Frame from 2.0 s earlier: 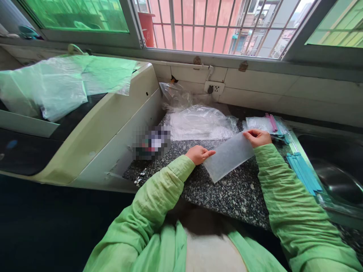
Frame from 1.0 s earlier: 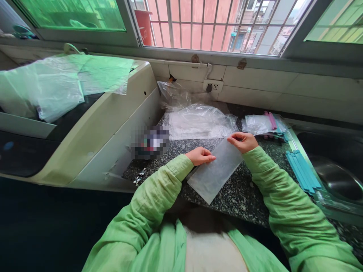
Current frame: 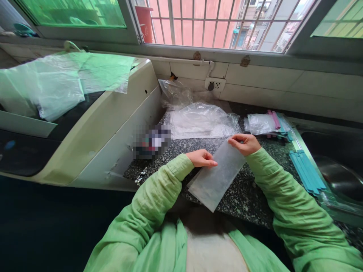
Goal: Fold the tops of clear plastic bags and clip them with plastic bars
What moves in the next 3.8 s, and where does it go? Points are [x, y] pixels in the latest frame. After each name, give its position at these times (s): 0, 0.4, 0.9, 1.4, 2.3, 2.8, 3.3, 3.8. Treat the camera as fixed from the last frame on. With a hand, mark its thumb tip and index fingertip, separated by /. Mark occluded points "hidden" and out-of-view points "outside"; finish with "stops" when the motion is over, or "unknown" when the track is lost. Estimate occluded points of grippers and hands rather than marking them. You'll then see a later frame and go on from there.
clear plastic bag: [218, 175] [211, 176] [210, 177] [209, 175] [209, 174] [208, 173] stops
teal plastic clip bar: hidden hidden hidden hidden [298, 165] [294, 165] [253, 144] [217, 147]
left hand: [219, 165]/[209, 168] [219, 156]/[213, 162] [220, 157]/[215, 161] [218, 154]/[215, 160] [213, 151]/[213, 154] [213, 150]/[213, 153] stops
right hand: [228, 140]/[229, 144] [223, 142]/[223, 146] [221, 143]/[221, 147] [227, 144]/[227, 144] [299, 173]/[306, 176] [288, 172]/[296, 176] [257, 154]/[259, 154] [224, 153]/[224, 152]

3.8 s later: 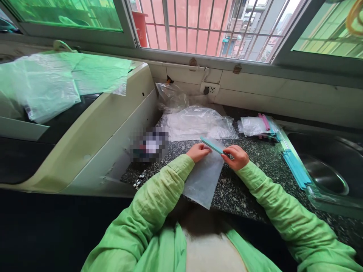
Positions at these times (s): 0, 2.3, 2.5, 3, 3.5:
left hand: [209, 152]/[212, 152] [208, 137]/[203, 152] [209, 138]/[203, 152] [206, 140]/[203, 151] [205, 138]/[204, 150]

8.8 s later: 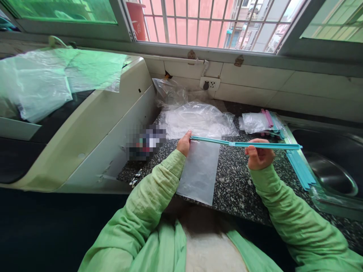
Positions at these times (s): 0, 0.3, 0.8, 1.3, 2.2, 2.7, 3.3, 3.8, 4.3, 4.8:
clear plastic bag: [200, 171] [200, 171] [202, 170] [205, 167] [208, 165] [209, 168] [207, 168] stops
left hand: [190, 127]/[195, 138] [191, 129]/[197, 138] [195, 131]/[199, 142] [206, 138]/[196, 144] [209, 142]/[200, 145] [209, 144]/[207, 146] [209, 143]/[207, 143] stops
right hand: [248, 145]/[248, 144] [241, 147]/[241, 144] [233, 148]/[233, 147] [230, 150]/[232, 149] [237, 141]/[237, 140] [231, 148]/[232, 146] [230, 150]/[230, 148] stops

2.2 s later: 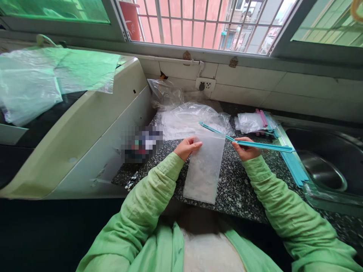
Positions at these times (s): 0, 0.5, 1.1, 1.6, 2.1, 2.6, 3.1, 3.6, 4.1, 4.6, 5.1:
teal plastic clip bar: [236, 141] [233, 147] [232, 149] [231, 150] [229, 148] [226, 148] [217, 145] [214, 144] [209, 143] stops
left hand: [205, 143]/[197, 146] [206, 144]/[203, 146] [205, 144]/[203, 144] [204, 144]/[201, 144] [203, 143]/[201, 141] [204, 142]/[201, 143] [206, 143]/[203, 143] [206, 144]/[204, 143] [206, 144]/[203, 146] stops
right hand: [233, 141]/[234, 140] [228, 148]/[228, 146] [226, 150]/[227, 148] [225, 151]/[226, 149] [228, 150]/[228, 148] [228, 151]/[227, 149] [227, 151]/[227, 147] [226, 150]/[226, 145] [225, 151]/[221, 145] [223, 152]/[219, 146] [222, 153]/[216, 148]

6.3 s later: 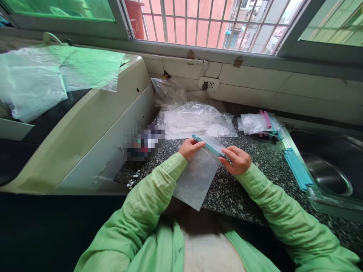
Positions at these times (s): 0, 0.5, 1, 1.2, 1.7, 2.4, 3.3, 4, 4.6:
clear plastic bag: [199, 173] [199, 184] [199, 186] [198, 185] [199, 185] [200, 185] [207, 173] [210, 173] [215, 165]
teal plastic clip bar: [210, 148] [217, 162] [216, 163] [216, 163] [217, 162] [217, 162] [221, 151] [221, 150] [227, 142]
left hand: [208, 143]/[203, 147] [217, 159]/[215, 159] [217, 160]/[213, 161] [217, 159]/[212, 160] [216, 155]/[210, 156] [216, 154]/[209, 156] [217, 155]/[209, 158] stops
right hand: [221, 157]/[219, 150] [216, 164]/[215, 159] [215, 165]/[218, 166] [215, 164]/[219, 166] [216, 163]/[220, 166] [216, 163]/[221, 165] [224, 154]/[226, 156] [225, 153]/[227, 154] [231, 147]/[233, 149]

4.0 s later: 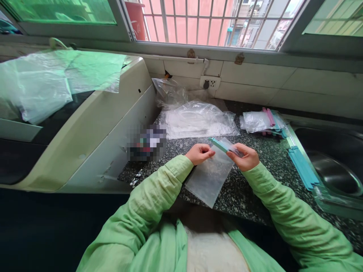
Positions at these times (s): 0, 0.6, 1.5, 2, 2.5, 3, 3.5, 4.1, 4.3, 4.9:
clear plastic bag: [212, 172] [217, 164] [223, 157] [225, 155] [224, 155] [227, 155] [232, 151] [232, 152] [230, 154] [213, 175]
teal plastic clip bar: [222, 149] [228, 141] [236, 136] [239, 132] [239, 132] [243, 133] [249, 130] [247, 130] [245, 130] [222, 149]
left hand: [218, 153]/[211, 159] [218, 154]/[211, 159] [218, 156]/[208, 160] [217, 155]/[208, 159] [218, 155]/[207, 159] [219, 154]/[205, 158] [219, 155]/[206, 159] [219, 156]/[206, 160] [219, 163]/[205, 163] [220, 156]/[208, 160]
right hand: [227, 152]/[229, 153] [233, 146]/[235, 148] [240, 141]/[241, 141] [243, 138]/[244, 138] [242, 139]/[244, 139] [247, 139]/[248, 142] [251, 136]/[253, 139] [250, 136]/[250, 136] [248, 137]/[249, 137] [226, 152]/[230, 154]

